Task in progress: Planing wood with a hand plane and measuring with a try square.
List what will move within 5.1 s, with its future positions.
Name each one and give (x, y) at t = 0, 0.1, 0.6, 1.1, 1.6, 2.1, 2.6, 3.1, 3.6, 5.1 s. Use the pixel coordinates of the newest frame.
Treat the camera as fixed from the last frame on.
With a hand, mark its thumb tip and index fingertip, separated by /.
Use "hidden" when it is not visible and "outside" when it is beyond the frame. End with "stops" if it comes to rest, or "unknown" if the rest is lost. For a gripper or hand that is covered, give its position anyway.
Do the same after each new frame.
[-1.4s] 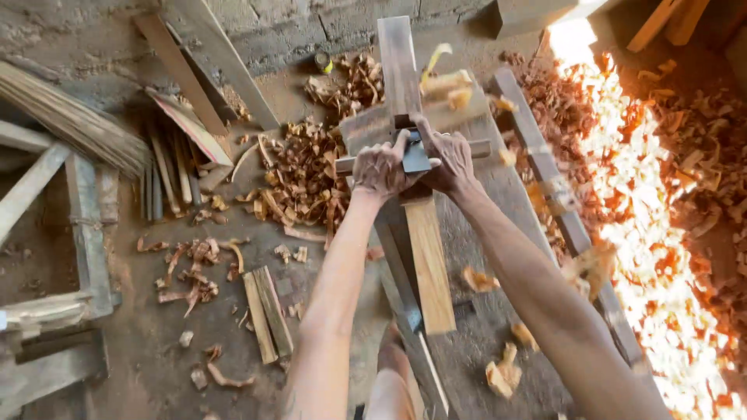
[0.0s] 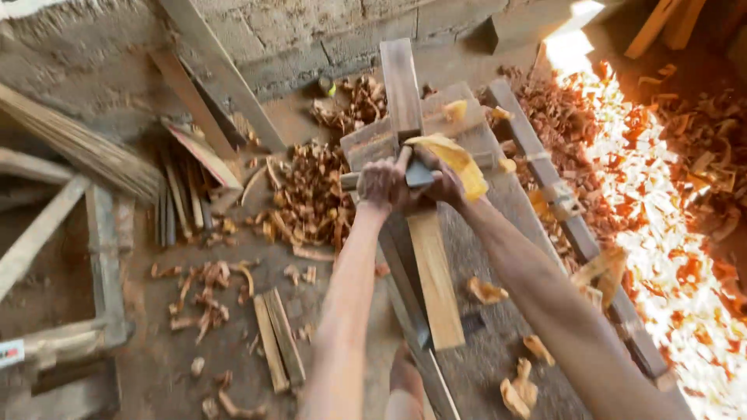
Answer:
wooden hand plane: (409, 138) (407, 168) (428, 251) (414, 201) (406, 154) (428, 270) (415, 166) (412, 194) (430, 283) (394, 243)
left hand: (431, 194)/(406, 164) (433, 196)/(404, 164) (452, 307)/(423, 265) (442, 259)/(411, 217) (436, 197)/(403, 160) (450, 320)/(423, 277) (438, 218)/(410, 189) (440, 240)/(410, 205) (439, 337)/(424, 299) (424, 305)/(394, 261)
right hand: (416, 196)/(417, 165) (418, 193)/(420, 157) (442, 298)/(438, 265) (429, 257)/(425, 217) (415, 196)/(417, 151) (445, 314)/(435, 277) (426, 218)/(427, 190) (421, 235)/(423, 205) (448, 338)/(439, 300) (419, 298)/(408, 260)

